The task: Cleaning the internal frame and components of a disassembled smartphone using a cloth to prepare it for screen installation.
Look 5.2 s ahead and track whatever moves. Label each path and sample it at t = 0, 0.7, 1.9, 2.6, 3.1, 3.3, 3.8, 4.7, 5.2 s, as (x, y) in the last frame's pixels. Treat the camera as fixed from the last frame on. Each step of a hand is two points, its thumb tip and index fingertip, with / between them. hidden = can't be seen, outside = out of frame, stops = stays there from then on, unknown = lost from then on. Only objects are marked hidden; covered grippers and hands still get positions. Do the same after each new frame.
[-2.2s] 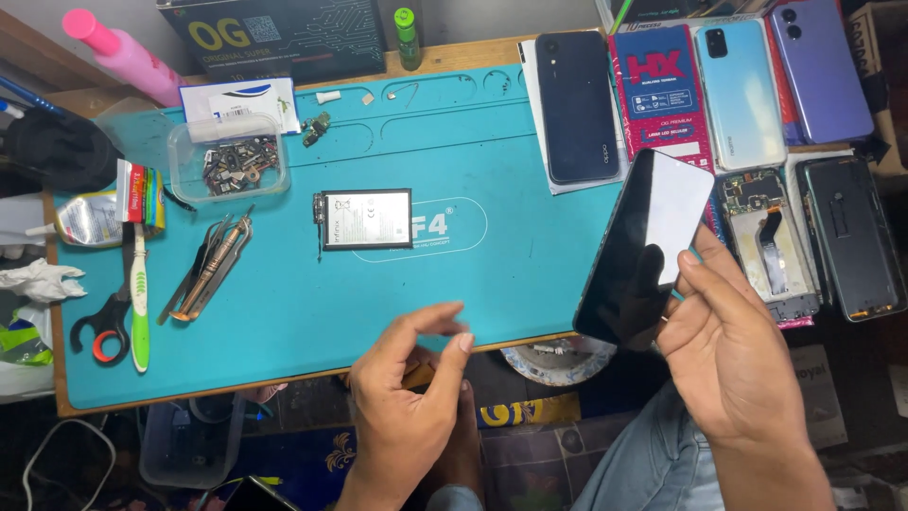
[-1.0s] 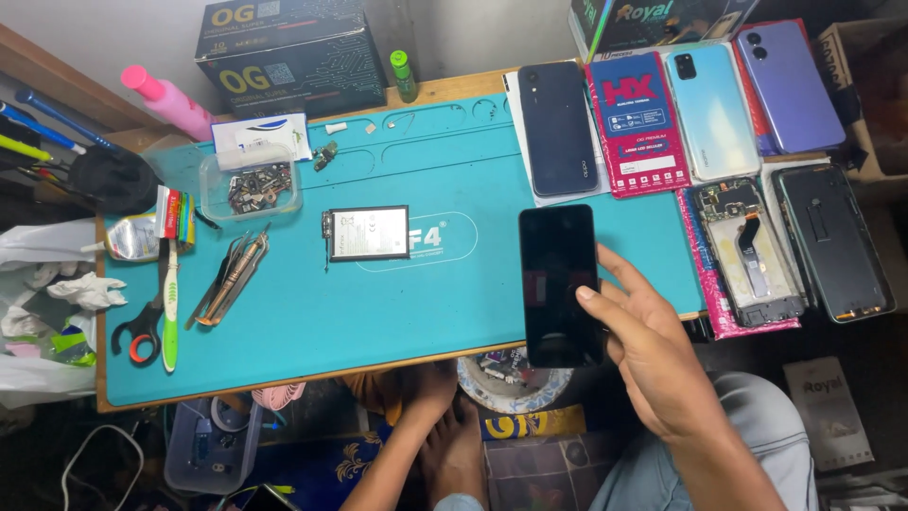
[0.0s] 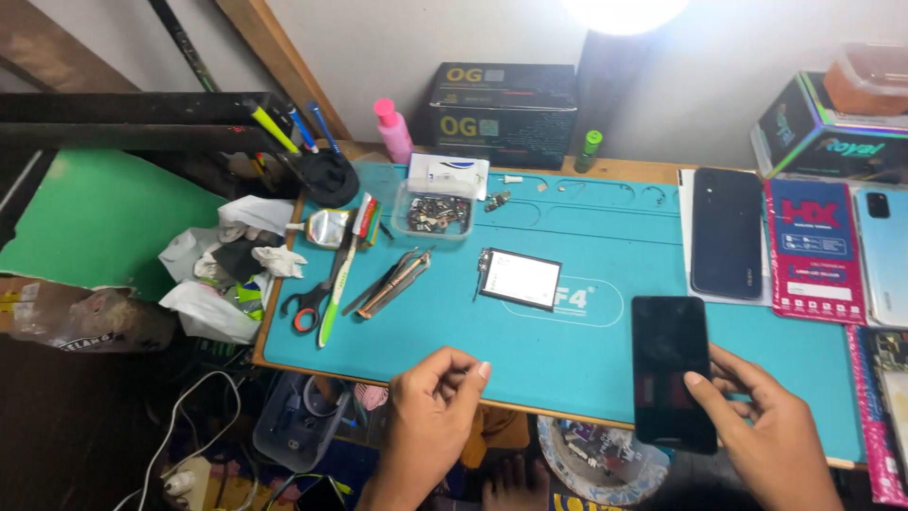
black smartphone with back cover removed: (672, 373) (672, 370) (672, 370) (662, 367) (677, 378) (679, 384) (674, 386) (690, 420) (680, 414)
left hand: (485, 367)/(479, 390) (455, 362)/(453, 369) (485, 359)/(481, 369) (620, 379)/(612, 355) (638, 390)/(640, 361) (638, 392)/(640, 363) (632, 393)/(638, 363) (656, 352)/(665, 318) (656, 330)/(648, 300)
right hand: (695, 375)/(711, 348) (717, 380)/(725, 347) (726, 378)/(720, 354) (686, 377)/(684, 342) (715, 398)/(701, 355) (720, 404)/(703, 361) (717, 407)/(701, 369) (728, 403)/(630, 405) (708, 387)/(611, 399)

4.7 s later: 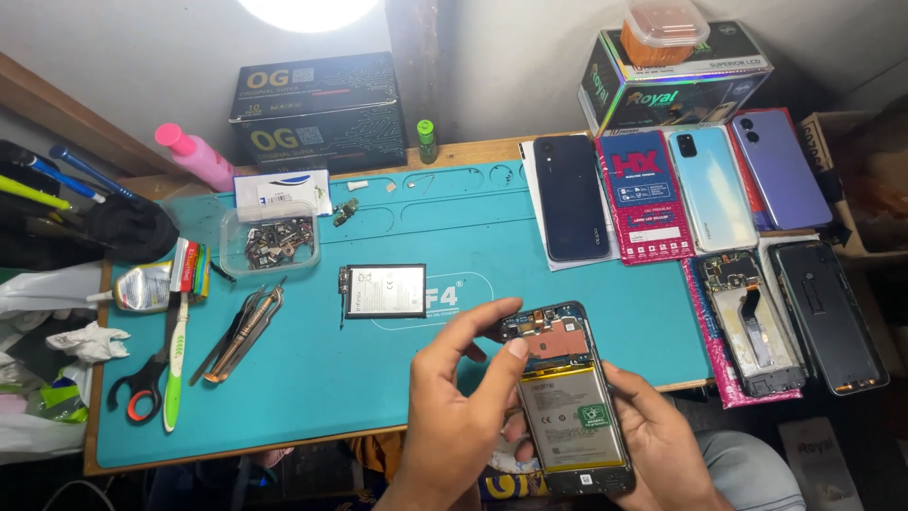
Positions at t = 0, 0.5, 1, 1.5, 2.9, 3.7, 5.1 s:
black smartphone with back cover removed: (567, 399) (556, 397) (549, 386) (543, 386) (544, 398) (397, 420) (474, 381)
small crumpled white cloth: (88, 342) (88, 342) (88, 342) (88, 342) (88, 342) (88, 342) (464, 409)
left hand: (521, 344)/(528, 304) (517, 321)/(509, 288) (518, 332)/(514, 315) (514, 326)/(512, 327) (508, 357)/(521, 330) (212, 391)/(201, 379) (422, 420)/(420, 421)
right hand: (603, 364)/(523, 390) (582, 356)/(502, 392) (577, 360)/(504, 384) (569, 359)/(505, 371) (573, 365)/(531, 341) (333, 313)/(345, 289) (475, 394)/(468, 394)

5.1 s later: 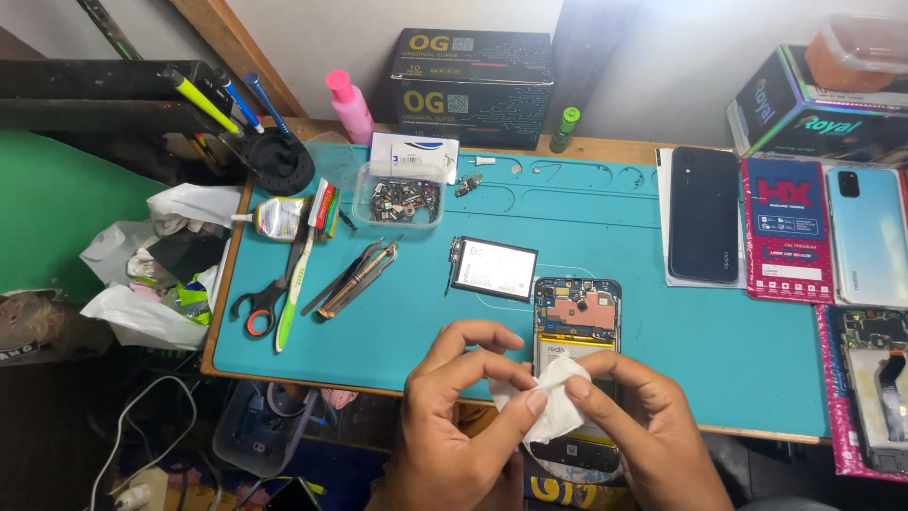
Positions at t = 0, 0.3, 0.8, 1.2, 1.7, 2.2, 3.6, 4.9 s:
black smartphone with back cover removed: (576, 372) (574, 365) (588, 362) (601, 358) (601, 369) (612, 365) (633, 327) (668, 315)
small crumpled white cloth: (546, 399) (535, 405) (538, 395) (552, 394) (532, 372) (564, 329) (587, 332) (553, 309)
left hand: (536, 395)/(533, 395) (545, 389)/(545, 394) (555, 379)/(563, 368) (562, 380)/(561, 363) (546, 351)/(557, 359) (593, 320)/(600, 320) (603, 310)/(589, 313) (585, 295)/(588, 287)
right hand: (572, 385)/(561, 384) (556, 381)/(559, 363) (567, 383)/(565, 387) (572, 378)/(562, 379) (594, 370)/(664, 271) (623, 342)/(601, 306) (632, 341)/(615, 284) (695, 284)/(673, 242)

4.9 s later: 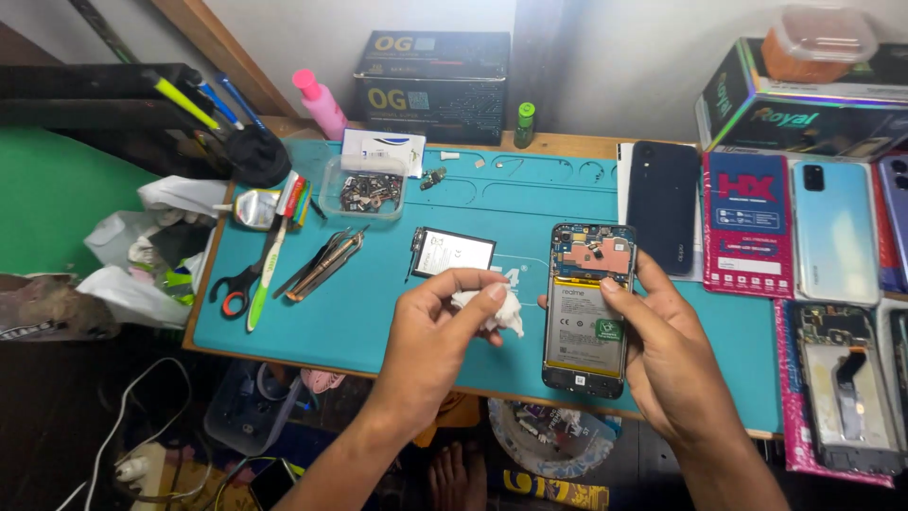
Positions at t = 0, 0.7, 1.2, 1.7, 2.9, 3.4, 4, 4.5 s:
black smartphone with back cover removed: (589, 309) outside outside outside (732, 502) (620, 388) (618, 403) (616, 399)
small crumpled white cloth: (494, 307) outside outside outside (615, 468) (564, 414) (563, 418) (570, 372)
left hand: (503, 292)/(511, 284) outside/(799, 485) unknown
right hand: (608, 280)/(596, 241) outside/(898, 483) outside outside/(869, 500) (754, 482)/(819, 339) (595, 396)/(583, 402) (595, 404)/(588, 408) (618, 382)/(650, 292)

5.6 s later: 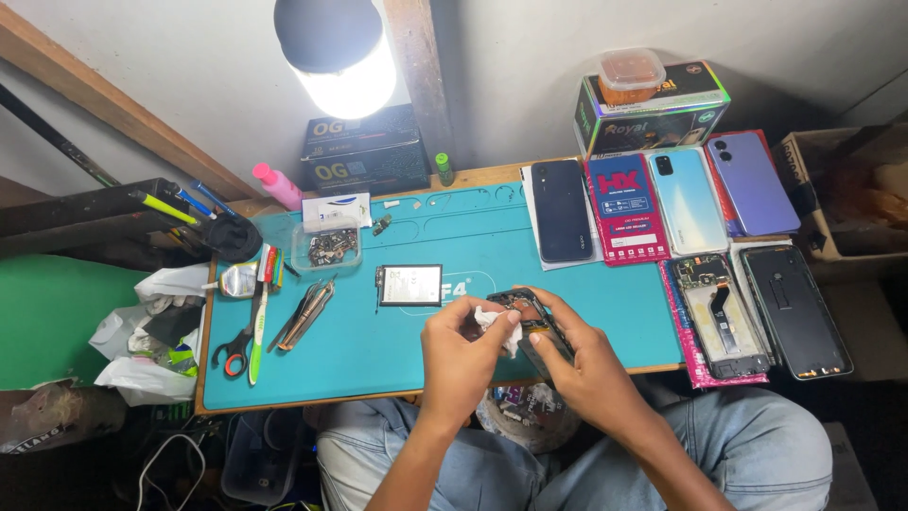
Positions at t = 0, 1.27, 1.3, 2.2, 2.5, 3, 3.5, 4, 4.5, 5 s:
black smartphone with back cover removed: (532, 329) (539, 362) (538, 363) (532, 338) (526, 337) (453, 377) (437, 397) (508, 371) (536, 336) (538, 335)
small crumpled white cloth: (498, 326) (463, 331) (462, 334) (497, 347) (491, 354) (408, 379) (372, 405) (440, 357) (502, 313) (509, 308)
left hand: (516, 310)/(508, 322) (467, 315)/(474, 312) (461, 316)/(472, 311) (510, 342)/(503, 320) (502, 358)/(500, 336) (411, 375)/(414, 373) (392, 395)/(394, 389) (460, 353)/(465, 350) (516, 311)/(520, 310) (521, 307)/(526, 307)
right hand: (534, 336)/(522, 289) (534, 338)/(532, 287) (534, 340)/(533, 288) (514, 340)/(512, 329) (510, 337)/(509, 342) (437, 361)/(437, 377) (417, 387)/(428, 323) (498, 352)/(495, 320) (534, 329)/(520, 298) (533, 329)/(518, 298)

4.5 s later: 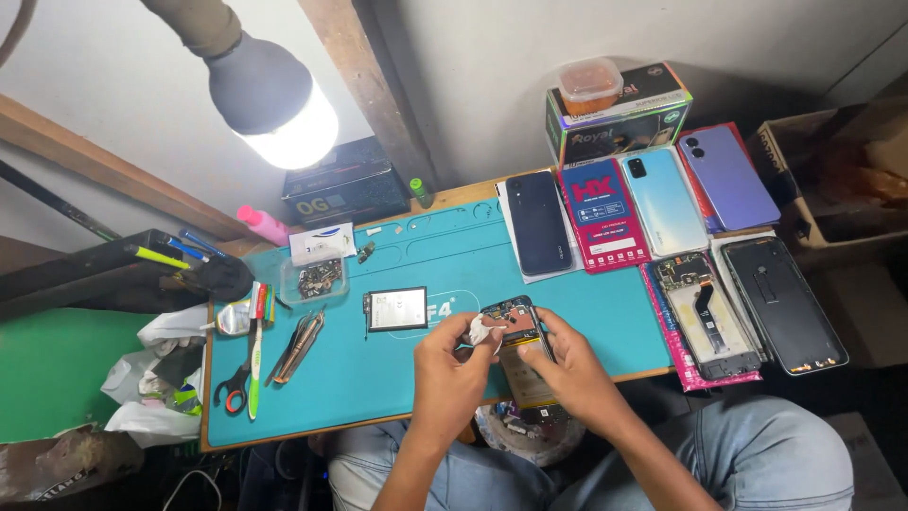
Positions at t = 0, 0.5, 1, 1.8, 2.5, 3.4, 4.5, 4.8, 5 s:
black smartphone with back cover removed: (522, 351) (525, 350) (519, 344) (508, 347) (528, 391) (518, 390) (519, 400) stops
small crumpled white cloth: (484, 332) (492, 326) (485, 330) (487, 353) (439, 365) (449, 366) stops
left hand: (497, 328)/(502, 327) (503, 325)/(508, 324) (499, 324)/(494, 329) (498, 343)/(501, 337) (481, 353)/(468, 325) (498, 355)/(478, 334) (477, 348)/(483, 345) (484, 345)/(483, 356) (484, 345)/(482, 355)
right hand: (519, 345)/(504, 314) (518, 345)/(503, 314) (518, 347)/(515, 312) (523, 365)/(498, 324) (520, 370)/(512, 328) (518, 373)/(501, 343) (513, 382)/(496, 348) stops

